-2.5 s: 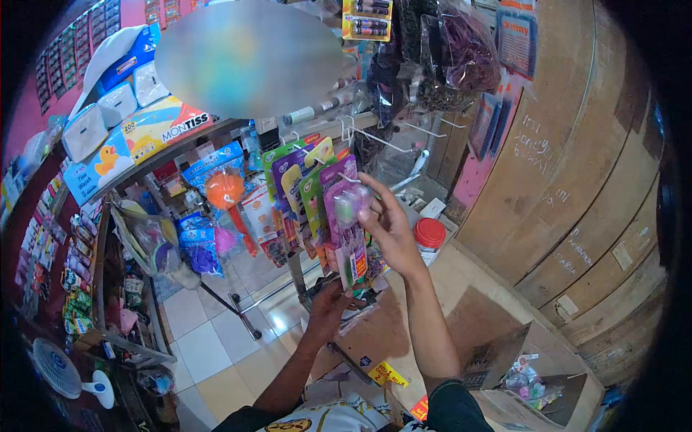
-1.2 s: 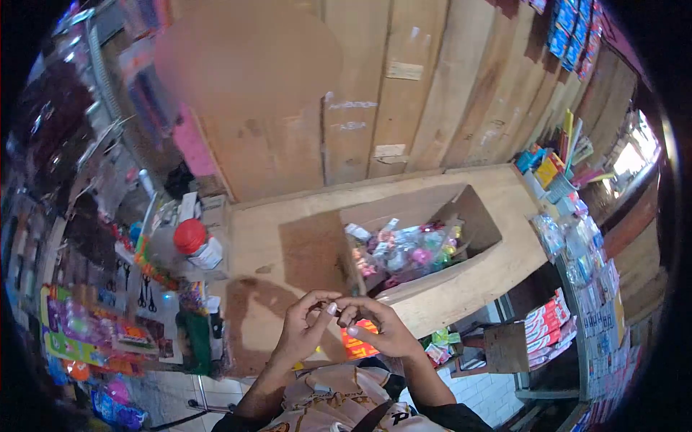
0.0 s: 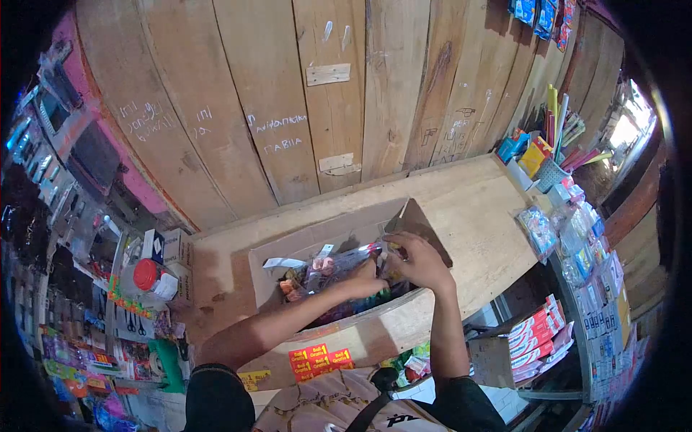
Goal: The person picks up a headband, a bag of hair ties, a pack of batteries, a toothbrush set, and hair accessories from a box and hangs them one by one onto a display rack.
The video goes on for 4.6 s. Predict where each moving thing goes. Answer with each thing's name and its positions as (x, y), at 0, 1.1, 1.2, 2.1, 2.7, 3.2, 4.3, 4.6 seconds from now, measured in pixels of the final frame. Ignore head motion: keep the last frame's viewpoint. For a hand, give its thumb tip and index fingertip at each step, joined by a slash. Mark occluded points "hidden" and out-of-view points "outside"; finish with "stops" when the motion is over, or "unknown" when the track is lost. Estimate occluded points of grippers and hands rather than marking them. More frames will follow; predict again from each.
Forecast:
long strip of multicolored hair clips: (387, 270) (99, 314) (83, 321) (98, 319) (95, 317) (95, 315) (101, 314) (93, 313)
left hand: (389, 284)/(378, 259) (108, 294)/(101, 237) (89, 304)/(78, 249) (97, 319)/(86, 309) (93, 323)/(83, 315) (91, 325)/(83, 316) (98, 324)/(87, 320) (113, 323)/(86, 329)
right hand: (388, 257)/(389, 238) (41, 254)/(44, 229) (27, 268)/(30, 249) (50, 295)/(52, 295) stops

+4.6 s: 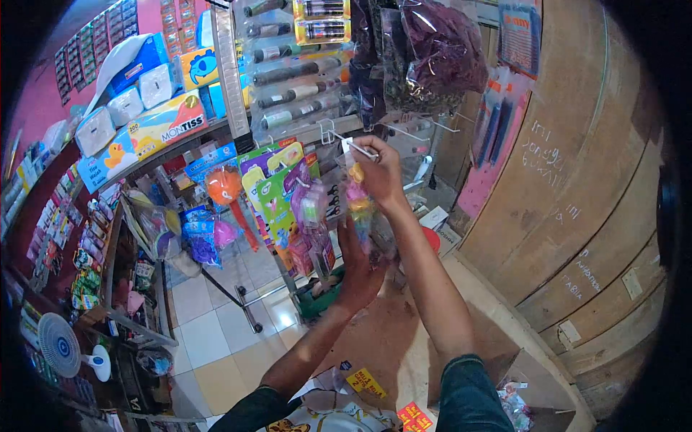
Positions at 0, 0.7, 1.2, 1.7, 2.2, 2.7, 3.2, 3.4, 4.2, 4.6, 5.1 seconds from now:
long strip of multicolored hair clips: (359, 211) (340, 198) stops
pack of large flower hair clips: (516, 410) (516, 410) (516, 410) (516, 410) (516, 410) (500, 420) (510, 420) (526, 420) (540, 419) (519, 400) (464, 369)
left hand: (385, 254)/(350, 220) (376, 263)/(363, 240) (392, 353)/(396, 351) (487, 379)/(489, 378) (499, 421)/(509, 415) (499, 427)/(505, 416) (494, 426)/(502, 413) (495, 429)/(503, 415) (534, 373)/(539, 393) (530, 363)/(538, 382) (462, 367)/(474, 345)
right hand: (351, 150)/(350, 146) (336, 143)/(337, 142) (399, 228)/(398, 216) (507, 396)/(512, 386) (525, 421)/(534, 410) outside/(503, 416) (514, 428)/(519, 413) (531, 429)/(541, 413) outside/(572, 415) outside/(475, 427) (481, 408)/(484, 393)

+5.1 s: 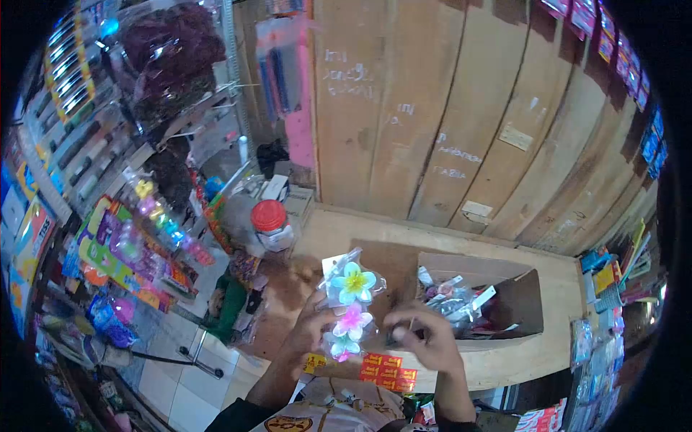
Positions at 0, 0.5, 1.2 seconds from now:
pack of large flower hair clips: (349, 308) (293, 307) (214, 237)
left hand: (343, 308)/(347, 281) (251, 296)/(305, 276) (195, 247)/(196, 224)
right hand: (395, 334)/(386, 320) (300, 267)/(299, 268) (190, 204)/(191, 208)

